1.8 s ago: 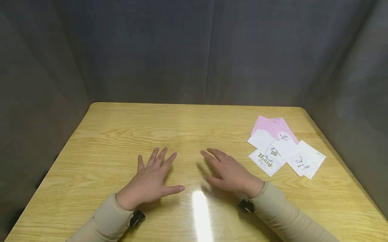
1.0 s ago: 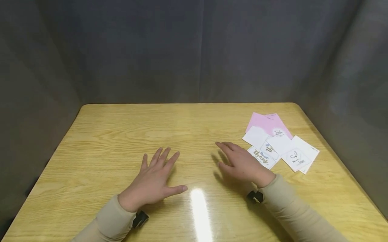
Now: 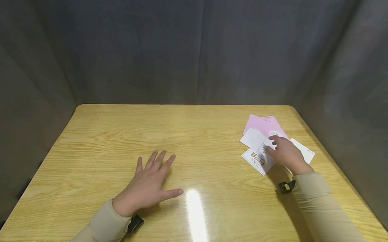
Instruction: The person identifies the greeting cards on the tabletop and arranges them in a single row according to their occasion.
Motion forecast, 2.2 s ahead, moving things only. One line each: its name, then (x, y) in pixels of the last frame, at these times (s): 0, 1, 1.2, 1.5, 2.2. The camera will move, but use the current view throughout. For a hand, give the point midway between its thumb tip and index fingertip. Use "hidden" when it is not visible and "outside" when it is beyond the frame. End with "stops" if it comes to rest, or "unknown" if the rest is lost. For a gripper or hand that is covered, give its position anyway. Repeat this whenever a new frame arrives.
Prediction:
white greeting card with winged heart design: hidden (286, 154) (286, 154) (285, 154) (278, 146)
right hand: (264, 141) (276, 146) (279, 143) (287, 139) (285, 134)

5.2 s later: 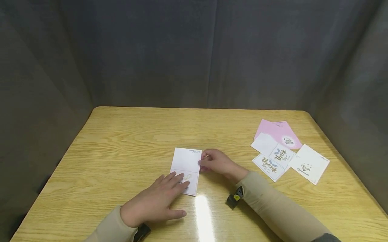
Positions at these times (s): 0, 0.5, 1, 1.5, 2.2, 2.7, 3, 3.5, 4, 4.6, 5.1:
white greeting card with winged heart design: (185, 171) (170, 173) (153, 174) (144, 174) (141, 170) stops
left hand: (188, 193) (181, 190) (168, 189) (162, 189) (159, 189) (158, 188) stops
right hand: (200, 160) (186, 162) (171, 164) (163, 163) (160, 160) (159, 160) (160, 157) (159, 158) (176, 157) (209, 155) (228, 155)

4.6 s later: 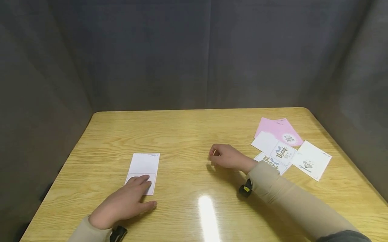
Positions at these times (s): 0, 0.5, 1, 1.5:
right hand: (210, 156) (229, 155) (245, 153) (273, 151)

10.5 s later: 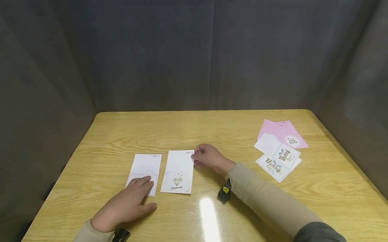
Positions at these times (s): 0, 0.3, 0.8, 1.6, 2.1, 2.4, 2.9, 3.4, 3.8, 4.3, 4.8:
left hand: (158, 190) (159, 189) (160, 191) (161, 191) (166, 192) stops
right hand: (193, 155) (190, 156) (189, 159) (189, 159) (189, 159) (188, 158) (188, 157) (188, 159) (190, 160) (211, 158) (231, 153)

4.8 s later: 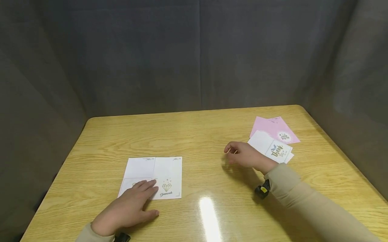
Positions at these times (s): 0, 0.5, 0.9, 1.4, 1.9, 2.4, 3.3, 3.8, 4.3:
right hand: (224, 152) (238, 150) (254, 150) (275, 148) (281, 144) (270, 141) stops

